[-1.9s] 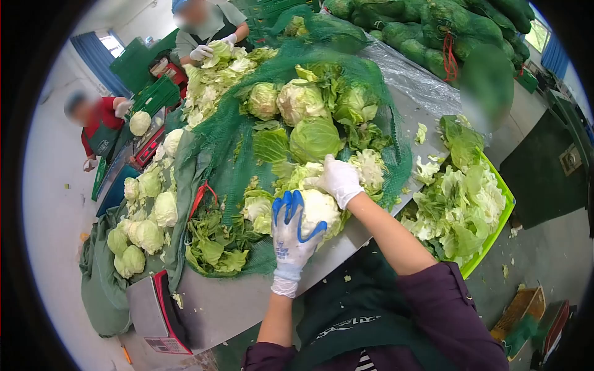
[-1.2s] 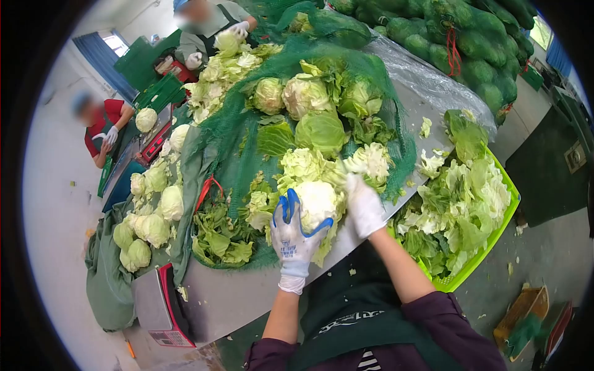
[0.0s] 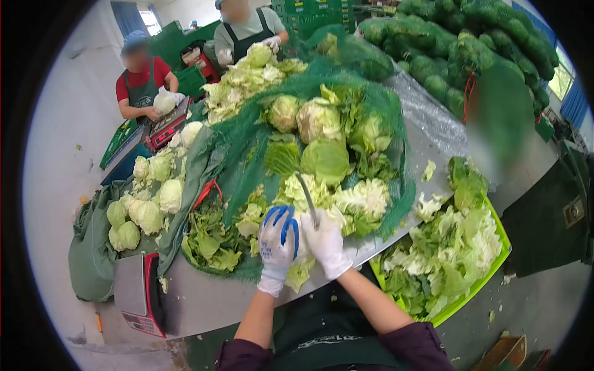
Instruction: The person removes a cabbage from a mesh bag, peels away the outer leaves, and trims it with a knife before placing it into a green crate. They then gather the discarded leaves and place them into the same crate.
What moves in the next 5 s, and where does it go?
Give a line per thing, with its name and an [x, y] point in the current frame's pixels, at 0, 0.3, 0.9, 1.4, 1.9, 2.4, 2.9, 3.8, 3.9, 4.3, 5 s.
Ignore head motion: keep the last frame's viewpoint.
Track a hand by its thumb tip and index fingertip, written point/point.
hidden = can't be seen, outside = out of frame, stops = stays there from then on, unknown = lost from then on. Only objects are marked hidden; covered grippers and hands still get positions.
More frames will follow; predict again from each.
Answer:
pale white-green cabbage: [299, 234] [290, 242] [305, 234] [304, 236] [301, 234] [294, 233] [296, 234] [298, 246] [286, 250] [281, 263] [256, 250]
curved metal knife: [308, 199] [312, 203] [321, 195] [330, 187] [325, 201] [320, 216] [310, 224] [307, 198] [306, 200] [303, 209] [296, 225]
left hand: [292, 225]/[290, 211] [267, 235]/[269, 222] [293, 229]/[290, 213] [288, 228]/[286, 214] [300, 215]/[294, 201] [287, 215]/[284, 204] [298, 209]/[299, 200] [291, 235]/[286, 219] [280, 247]/[275, 230] [289, 280]/[270, 250] [240, 252]/[232, 228]
right hand: [301, 218]/[310, 216] [317, 219]/[326, 215] [315, 244]/[331, 221] [337, 196]/[342, 210] [307, 235]/[324, 208] [308, 243]/[330, 224] [295, 246]/[310, 222] [302, 215]/[307, 206] [302, 222]/[306, 205] [275, 235]/[286, 217] [295, 249]/[300, 236]

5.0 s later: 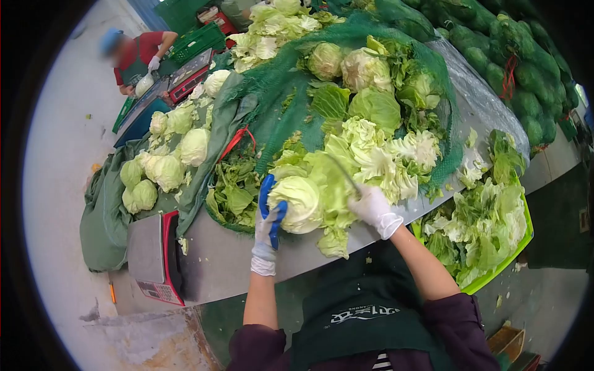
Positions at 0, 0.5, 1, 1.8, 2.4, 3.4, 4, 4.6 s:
pale white-green cabbage: [295, 204] [261, 207] [264, 192] [191, 141] [195, 146] stops
round green cabbage: [374, 111] [374, 111] [374, 111] [374, 111] [375, 111] [346, 163] [341, 166] [320, 180]
curved metal knife: [345, 176] [347, 161] [323, 203] [346, 178] [403, 108] hidden hidden [369, 137]
large green outer cabbage leaf: hidden hidden hidden hidden hidden hidden [391, 130] [408, 138]
left hand: [283, 205]/[272, 178] [249, 215]/[272, 190] [233, 210]/[259, 183] [178, 123]/[184, 115] [358, 91]/[355, 92] [341, 171]/[328, 142] [345, 162]/[333, 132] [302, 173]/[297, 160]
right hand: [344, 203]/[347, 189] [337, 194]/[355, 161] [329, 220]/[330, 212] [355, 192]/[357, 180] [386, 120]/[390, 125] [351, 168]/[359, 136] [387, 116]/[403, 103] [371, 154]/[376, 158]

